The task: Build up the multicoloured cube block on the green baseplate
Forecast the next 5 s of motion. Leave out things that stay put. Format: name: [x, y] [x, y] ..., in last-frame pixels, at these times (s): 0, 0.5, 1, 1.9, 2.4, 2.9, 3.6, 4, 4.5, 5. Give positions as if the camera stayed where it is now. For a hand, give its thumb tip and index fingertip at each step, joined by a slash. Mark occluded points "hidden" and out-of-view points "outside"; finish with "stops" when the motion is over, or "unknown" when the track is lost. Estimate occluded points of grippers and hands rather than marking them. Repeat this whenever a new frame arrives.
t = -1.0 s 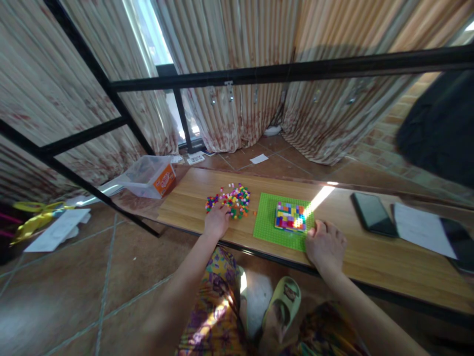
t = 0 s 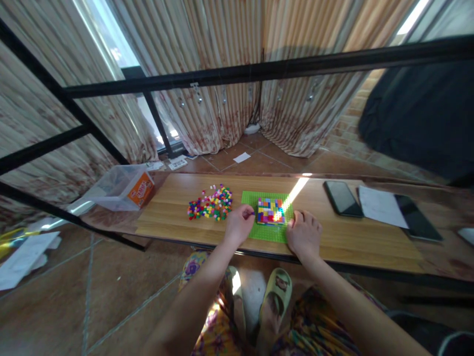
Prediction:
left hand: [253, 217]/[255, 217] [255, 216]/[260, 215] [255, 216]/[259, 214] [255, 212]/[258, 209] [261, 211]/[259, 209] [264, 210]/[260, 209] [267, 212]/[262, 211] [265, 213]/[260, 210] [198, 209]/[201, 204] [203, 203]/[201, 205]

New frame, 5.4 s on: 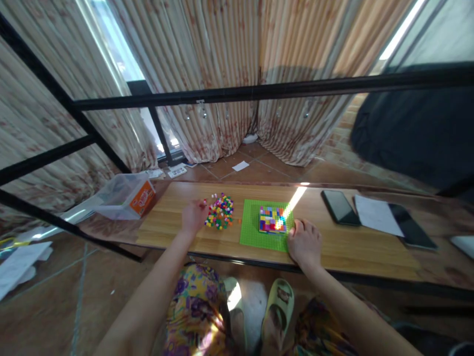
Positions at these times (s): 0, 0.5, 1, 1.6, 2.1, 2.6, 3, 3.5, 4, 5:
small purple building brick: [206, 205] [253, 216] [261, 223] [266, 224] [264, 224] [265, 224] hidden hidden hidden [264, 228]
left hand: [207, 208]/[207, 209] [253, 219]/[257, 216] [259, 223]/[262, 221] [265, 224]/[267, 222] [266, 226]/[261, 217] [267, 227]/[262, 217] [266, 227]/[261, 217] [263, 222]/[262, 217] [266, 224]/[262, 218] [189, 213]/[197, 209]

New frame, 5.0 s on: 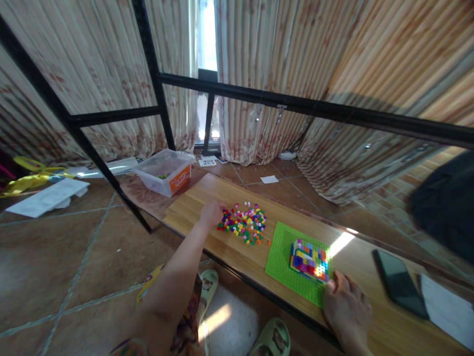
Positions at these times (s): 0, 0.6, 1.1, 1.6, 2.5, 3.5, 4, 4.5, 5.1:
small magenta building brick: hidden hidden [219, 210] [221, 212] [293, 256] [296, 254] [296, 252] [300, 256] hidden
left hand: [220, 210]/[227, 209] [223, 212]/[225, 215] [215, 211]/[219, 208] [219, 214]/[222, 214] [290, 258]/[293, 258] [295, 254]/[296, 260] [296, 251]/[297, 260] [302, 255]/[297, 258] [298, 244]/[294, 255]

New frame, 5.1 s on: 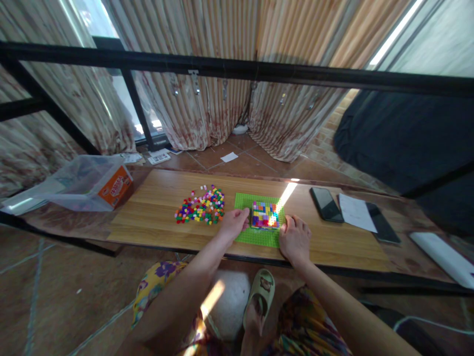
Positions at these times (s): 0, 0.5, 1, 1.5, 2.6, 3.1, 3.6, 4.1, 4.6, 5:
left hand: [250, 209]/[249, 219] [180, 199]/[184, 196] [192, 192]/[193, 191] [192, 188]/[194, 188] [210, 195]/[212, 198] [208, 201]/[213, 196] [212, 198]/[213, 198] [217, 200]/[217, 197] [209, 201]/[213, 198] [207, 202]/[211, 201]

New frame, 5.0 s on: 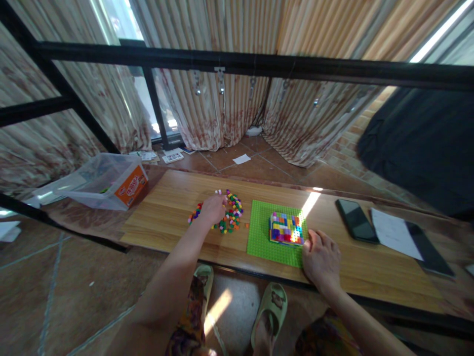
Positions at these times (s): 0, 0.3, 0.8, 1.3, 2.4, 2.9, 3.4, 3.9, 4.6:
small coloured building brick: hidden hidden hidden [223, 200] [241, 204] [274, 218] [283, 222] hidden hidden
left hand: [222, 208]/[226, 206] [225, 202]/[230, 199] [226, 200]/[230, 199] [224, 200]/[229, 199] [240, 205]/[243, 206] [270, 221]/[275, 220] [279, 226]/[286, 225] [283, 229]/[288, 232] [284, 229]/[286, 233]

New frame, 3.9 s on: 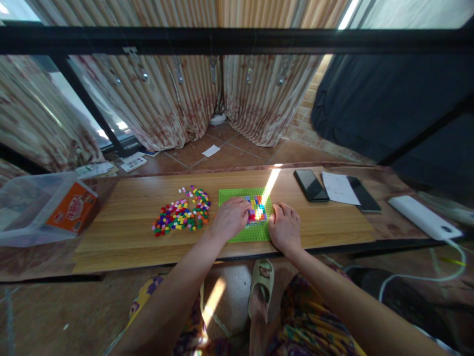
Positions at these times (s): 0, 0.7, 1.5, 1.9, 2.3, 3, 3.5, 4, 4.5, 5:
small blue building brick: hidden hidden hidden hidden hidden hidden hidden [221, 207] [249, 210] hidden
left hand: [247, 212]/[252, 214] [248, 212]/[251, 215] [243, 212]/[245, 207] [246, 213]/[241, 206] [207, 196]/[207, 194] [184, 215]/[193, 212] [184, 216]/[190, 216] [219, 208]/[223, 208] [250, 214]/[252, 217] [249, 212]/[251, 216]

